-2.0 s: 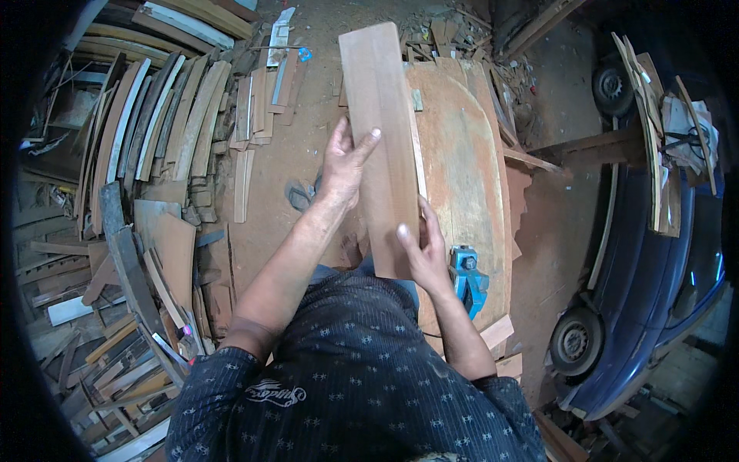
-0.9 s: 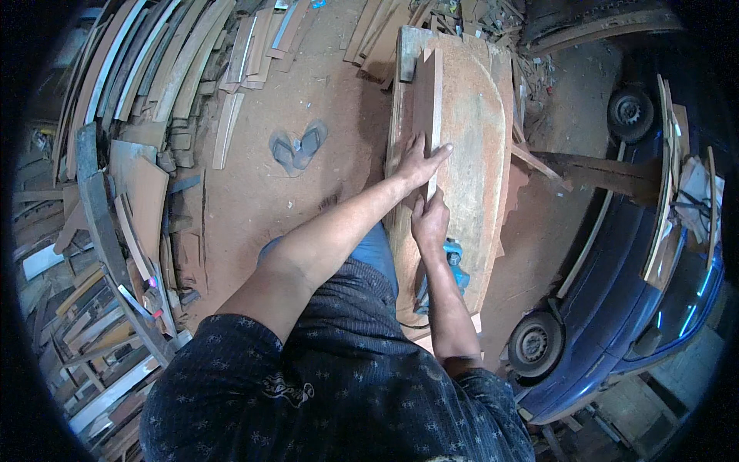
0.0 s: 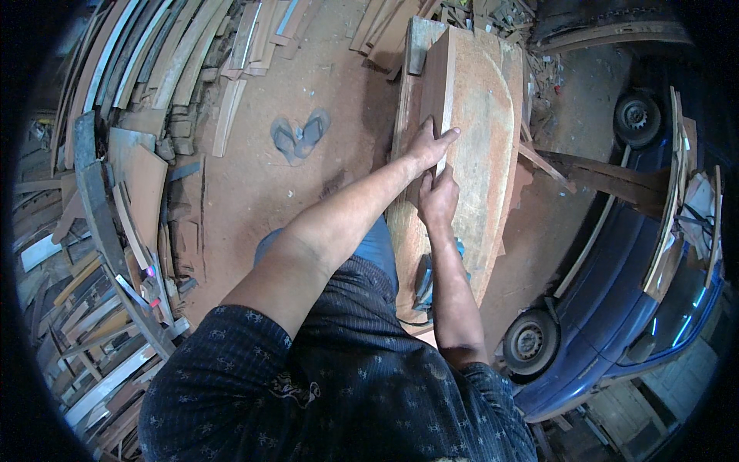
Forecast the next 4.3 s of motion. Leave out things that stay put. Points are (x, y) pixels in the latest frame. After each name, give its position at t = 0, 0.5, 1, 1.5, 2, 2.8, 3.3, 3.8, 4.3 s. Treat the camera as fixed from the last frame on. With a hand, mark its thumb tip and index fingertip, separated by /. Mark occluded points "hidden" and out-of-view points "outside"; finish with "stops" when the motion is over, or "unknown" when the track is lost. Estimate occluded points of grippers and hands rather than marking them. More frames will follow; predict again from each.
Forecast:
reddish-brown wooden plank: (442, 97) (442, 97) (442, 118) (436, 121) (440, 122) (449, 118) (441, 117) (442, 121) (438, 113)
left hand: (458, 131)/(427, 118) (458, 130)/(427, 118) (450, 216)/(455, 196) unknown
right hand: (430, 174)/(439, 173) (431, 173)/(439, 171) (411, 230)/(445, 218) (414, 210)/(425, 208) (417, 208)/(427, 207) (426, 205)/(435, 207) (417, 207)/(429, 202) (417, 210)/(428, 207) (417, 205)/(434, 197)

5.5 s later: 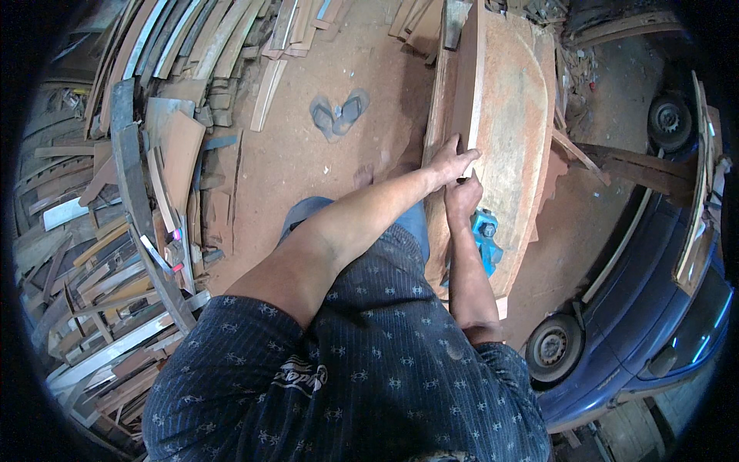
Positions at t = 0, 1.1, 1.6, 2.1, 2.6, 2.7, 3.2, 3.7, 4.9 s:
reddish-brown wooden plank: (473, 81) (473, 82) (473, 85) (472, 83) (475, 88) (475, 88) (475, 88) (475, 88) (515, 41)
reddish-brown wooden plank: (460, 92) (460, 92) (460, 92) (460, 92) (460, 92) (460, 92) (460, 92) (460, 92) (490, 55)
left hand: (482, 156)/(453, 137) (479, 157)/(452, 138) (477, 156)/(450, 135) (475, 155)/(451, 137) (458, 142)/(435, 133) (434, 135)/(416, 131) (440, 97)/(436, 92) (461, 102)/(459, 90) (517, 4)/outside
right hand: (448, 171)/(462, 171) (449, 174)/(462, 171) (450, 170)/(460, 170) (450, 175)/(460, 173) (444, 188)/(459, 184) (443, 193)/(457, 189) (440, 191)/(449, 188) (440, 191)/(449, 187) (512, 94)/(519, 105)

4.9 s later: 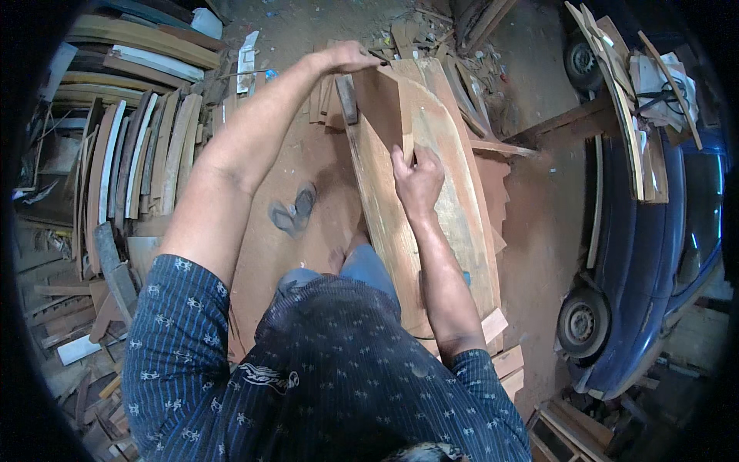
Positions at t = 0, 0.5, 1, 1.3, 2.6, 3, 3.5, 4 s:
reddish-brown wooden plank: (390, 98) (376, 68) (374, 60) (376, 63) (384, 65) (381, 67) (384, 99) (260, 228)
reddish-brown wooden plank: (379, 120) (373, 104) (373, 100) (374, 103) (377, 108) (375, 108) (371, 126) (371, 163)
left hand: (379, 64)/(370, 63) (365, 41)/(355, 48) (369, 38)/(355, 48) (380, 39)/(366, 44) (382, 40)/(367, 45) (380, 40)/(368, 44) (377, 72)/(374, 80) (253, 229)/(248, 228)
right hand: (398, 150)/(410, 155) (387, 121)/(402, 127) (387, 110)/(405, 84) (391, 111)/(399, 88) (395, 110)/(419, 94) (392, 112)/(412, 98) (396, 152)/(409, 144) (392, 242)/(403, 241)

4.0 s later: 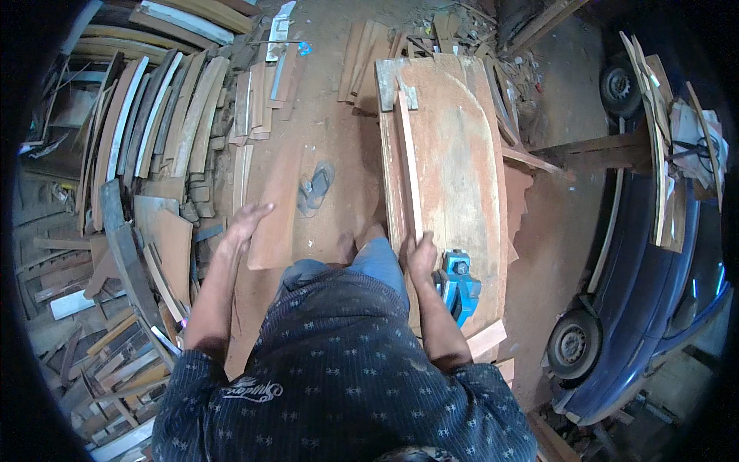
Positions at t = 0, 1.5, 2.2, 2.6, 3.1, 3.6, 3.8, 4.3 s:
reddish-brown wooden plank: (277, 206) (296, 231) (288, 226) (289, 228) (289, 229) (292, 230) stops
blue electric hand planer: (458, 286) (452, 299) (422, 301) (405, 280) (401, 256) (421, 289) (413, 280) (400, 247)
left hand: (271, 206)/(265, 203) (291, 227)/(294, 229) (282, 222)/(285, 223) (284, 225)/(286, 226) (285, 228)/(286, 229) stops
right hand: (411, 239)/(422, 239) (454, 301)/(459, 300) (442, 286)/(437, 287) (428, 263)/(424, 266) (431, 233)/(424, 236) (439, 295)/(434, 296) (432, 279)/(428, 280) (431, 229)/(425, 233)

